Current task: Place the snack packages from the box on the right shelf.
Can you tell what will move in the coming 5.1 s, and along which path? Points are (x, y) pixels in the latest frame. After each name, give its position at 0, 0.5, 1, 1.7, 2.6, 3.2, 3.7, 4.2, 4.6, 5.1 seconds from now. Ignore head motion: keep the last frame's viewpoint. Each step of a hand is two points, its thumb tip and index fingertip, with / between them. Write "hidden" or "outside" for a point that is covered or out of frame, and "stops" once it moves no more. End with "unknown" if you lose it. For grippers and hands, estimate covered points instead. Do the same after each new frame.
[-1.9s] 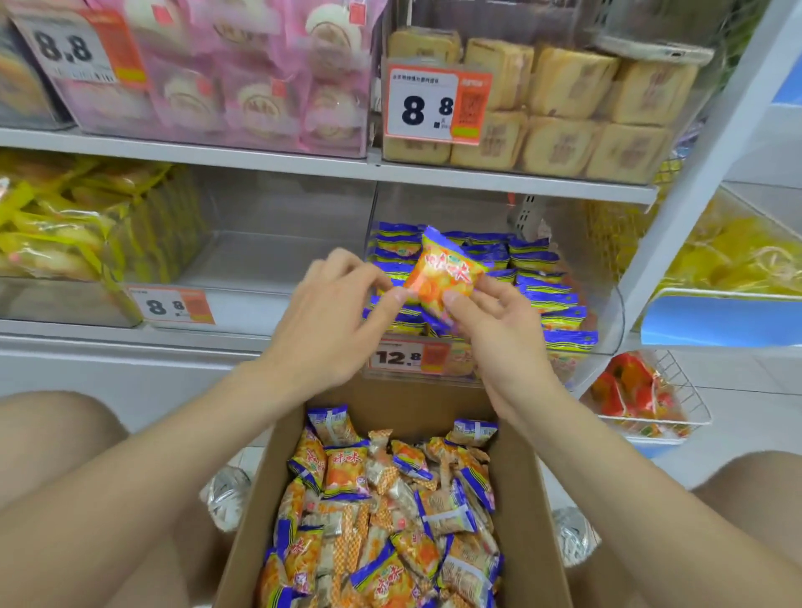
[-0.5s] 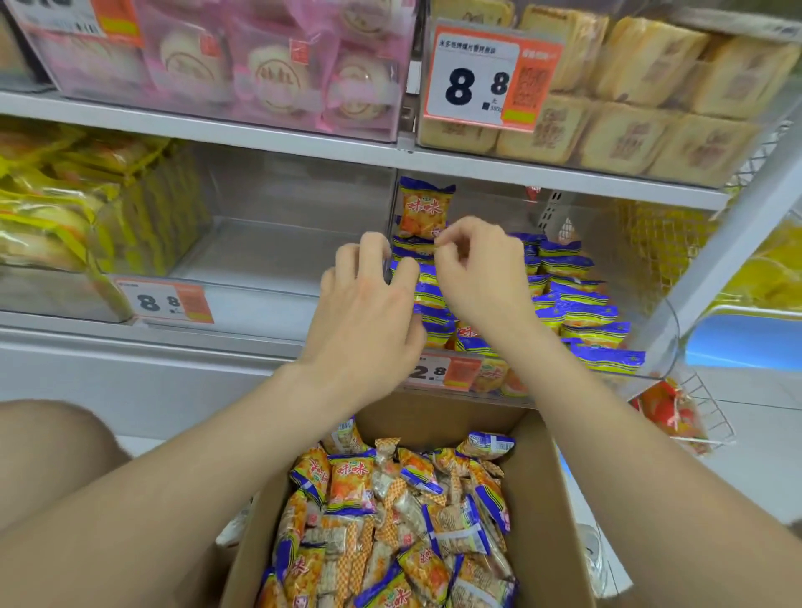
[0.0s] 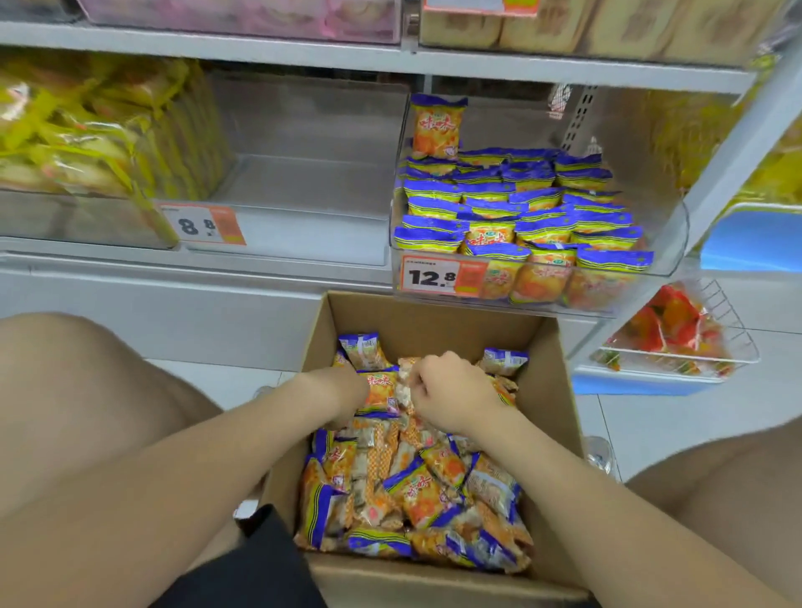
orange snack packet with blue edges: (321, 444) (386, 412) (457, 284) (484, 152) (438, 125) stops
orange snack packet with blue edges: (378, 390) (378, 390) (378, 390) (378, 390) (378, 390) (378, 390) (388, 430) (455, 297) (486, 191) (436, 155)
left hand: (330, 413)/(336, 413) (400, 377)/(390, 378) (430, 255)/(441, 267) (408, 211)/(404, 178) (406, 224)/(390, 184) (361, 390)/(366, 387) (385, 429)/(383, 403) (467, 268)/(456, 254) (409, 170)/(411, 181) (412, 216)/(407, 195)
right hand: (418, 383)/(420, 392) (420, 378)/(412, 379) (472, 264)/(472, 286) (489, 173)/(499, 169) (459, 152)/(481, 112) (437, 371)/(442, 374) (446, 362)/(441, 360) (472, 243)/(475, 277) (490, 181)/(524, 173) (439, 155)/(462, 161)

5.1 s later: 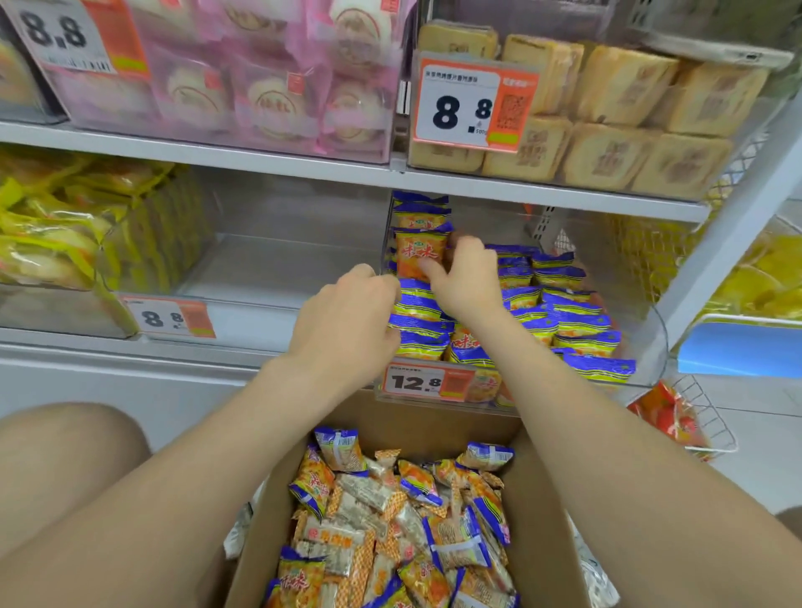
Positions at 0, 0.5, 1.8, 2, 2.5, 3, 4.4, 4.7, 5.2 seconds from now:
orange snack packet with blue edges: (340, 449) (340, 449) (428, 484) (454, 458) (468, 344) (465, 276) (431, 269) stops
orange snack packet with blue edges: (312, 481) (312, 481) (312, 481) (312, 481) (312, 481) (312, 481) hidden hidden (440, 456)
left hand: (397, 321)/(392, 299) (403, 292)/(384, 293) (419, 457)/(413, 464) (441, 413)/(423, 443) (433, 331)/(417, 327) (390, 328)/(370, 298) (310, 488)/(330, 474) (313, 486)/(332, 481) (426, 477)/(427, 451)
right hand: (423, 254)/(445, 259) (441, 247)/(467, 282) (451, 527)/(445, 456) (449, 484)/(453, 414) (477, 360)/(488, 331) (467, 279)/(486, 257) (400, 479)/(400, 470) (407, 466)/(408, 458) (434, 518)/(445, 406)

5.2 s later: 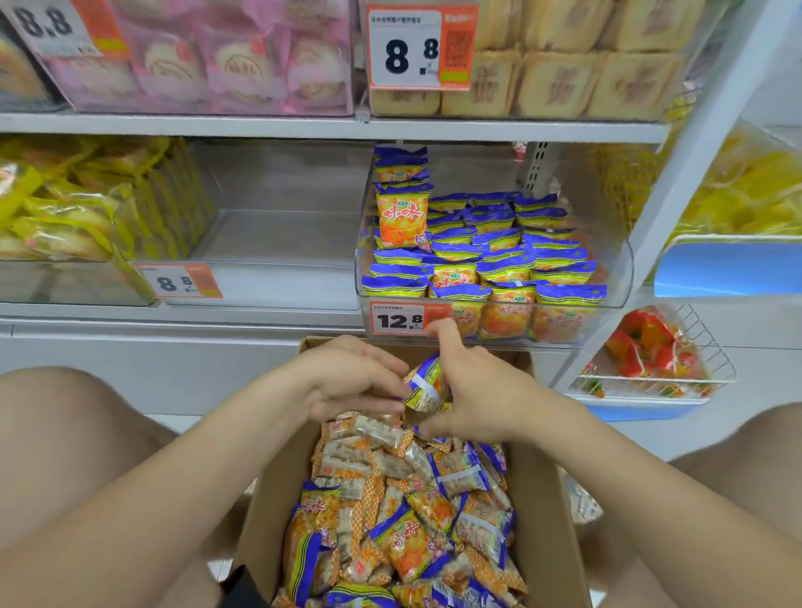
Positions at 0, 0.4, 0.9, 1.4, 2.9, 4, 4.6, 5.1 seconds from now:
orange snack packet with blue edges: (426, 384) (441, 310) (436, 228) (388, 230) (383, 218) stops
orange snack packet with blue edges: (301, 558) (301, 558) (301, 558) (301, 558) (387, 410) (389, 251) (398, 244) (398, 244)
left hand: (409, 396)/(412, 378) (425, 288)/(438, 274) (375, 260)/(364, 231) (368, 281)/(365, 257) (386, 380)/(388, 380) (358, 294)/(354, 281) (330, 495)/(339, 487) (340, 483)/(345, 483)
right hand: (416, 428)/(423, 336) (422, 346)/(426, 270) (433, 242)/(447, 229) (394, 245)/(402, 209) (437, 393)/(423, 364) (390, 254)/(405, 228) (398, 464)/(387, 461) (413, 448)/(403, 436)

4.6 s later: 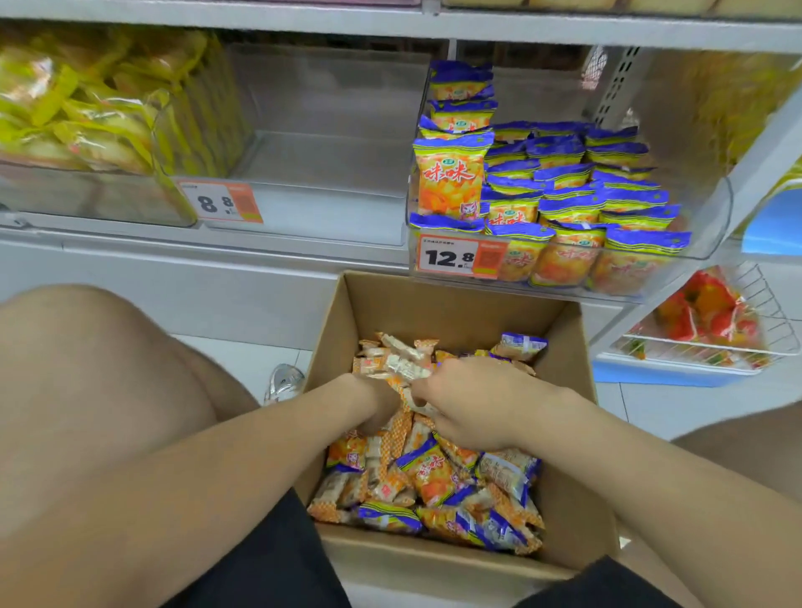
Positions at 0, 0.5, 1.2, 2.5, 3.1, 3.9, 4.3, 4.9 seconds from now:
orange snack packet with blue edges: (347, 451) (347, 451) (491, 248) (511, 107) (525, 87) stops
orange snack packet with blue edges: (388, 516) (388, 516) (388, 516) (388, 516) (388, 516) (388, 516) (402, 510) (481, 298)
left hand: (363, 425)/(371, 419) (372, 415)/(377, 416) (496, 205)/(490, 192) (501, 166)/(472, 134) (482, 287)/(475, 280) unknown
right hand: (437, 402)/(425, 398) (452, 388)/(442, 376) (492, 247)/(490, 211) (516, 122)/(532, 108) (512, 224)/(518, 238) (500, 388)/(496, 387) (497, 385)/(490, 382) (482, 334)/(497, 290)

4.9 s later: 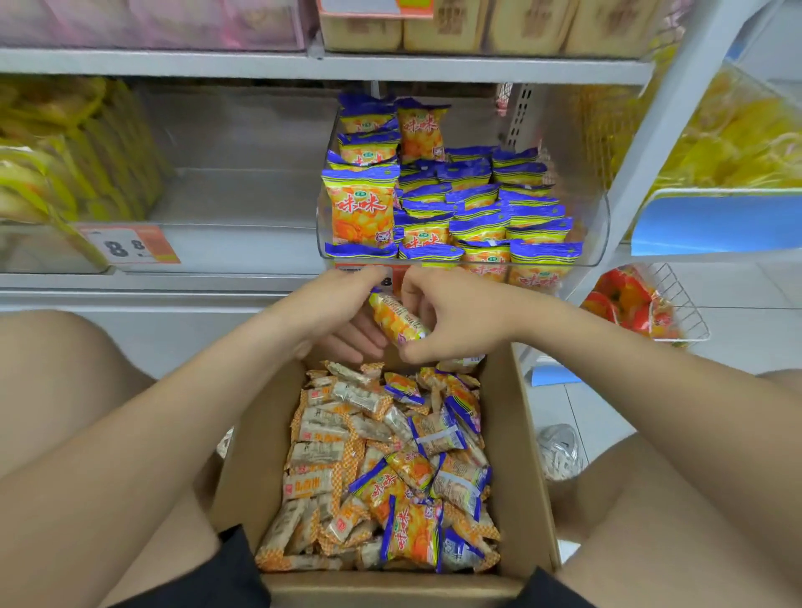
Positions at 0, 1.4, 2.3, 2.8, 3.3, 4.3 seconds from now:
orange snack packet with blue edges: (399, 321) (423, 138) (426, 124) stops
orange snack packet with blue edges: (460, 365) (460, 365) (460, 365) (463, 370) (466, 374) (461, 272)
left hand: (388, 274)/(390, 319) (386, 216)/(364, 167) (388, 219)/(379, 208) (400, 404)/(401, 388) (456, 385)/(448, 372) (470, 270)/(457, 232)
right hand: (399, 356)/(411, 312) (433, 162)/(445, 149) (441, 182)/(430, 178) (461, 347)/(471, 347) (501, 357)/(502, 357) (458, 260)/(468, 268)

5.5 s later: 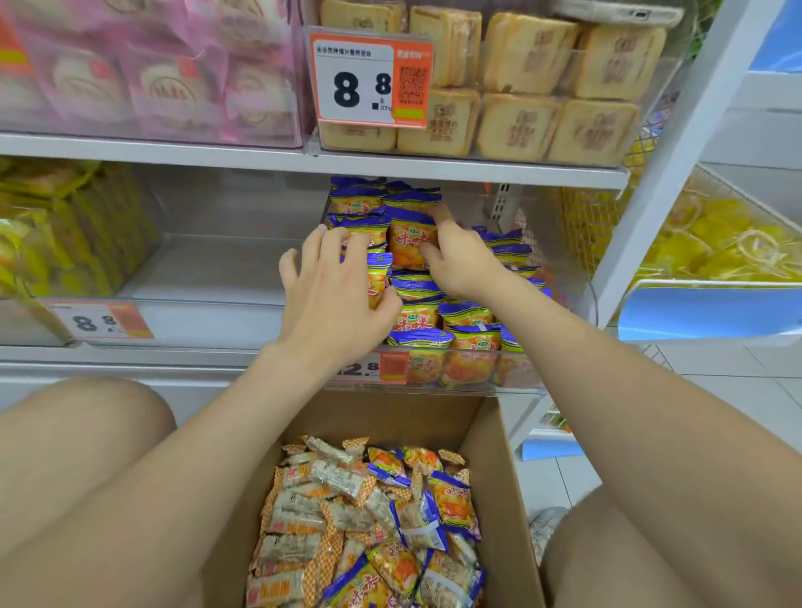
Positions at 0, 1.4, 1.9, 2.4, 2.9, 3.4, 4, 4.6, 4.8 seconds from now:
orange snack packet with blue edges: (420, 521) (424, 529) (433, 440) (433, 329) (428, 252) (418, 257) stops
orange snack packet with blue edges: (452, 501) (452, 501) (452, 501) (452, 501) (452, 501) (452, 501) (452, 501) (453, 481) (454, 480)
left hand: (388, 289)/(366, 251) (404, 503)/(406, 509) (405, 388)/(407, 419) (417, 339)/(402, 319) (364, 322)/(362, 263) (369, 323)/(381, 272) (426, 506)/(430, 494) (448, 512)/(445, 461) (445, 513)/(443, 449)
right hand: (423, 247)/(427, 212) (485, 462)/(485, 460) (466, 488)/(435, 409) (434, 339)/(432, 337) (431, 263)/(463, 231) (443, 268)/(448, 230) (495, 467)/(489, 452) (504, 455)/(498, 444) (491, 453)/(521, 443)

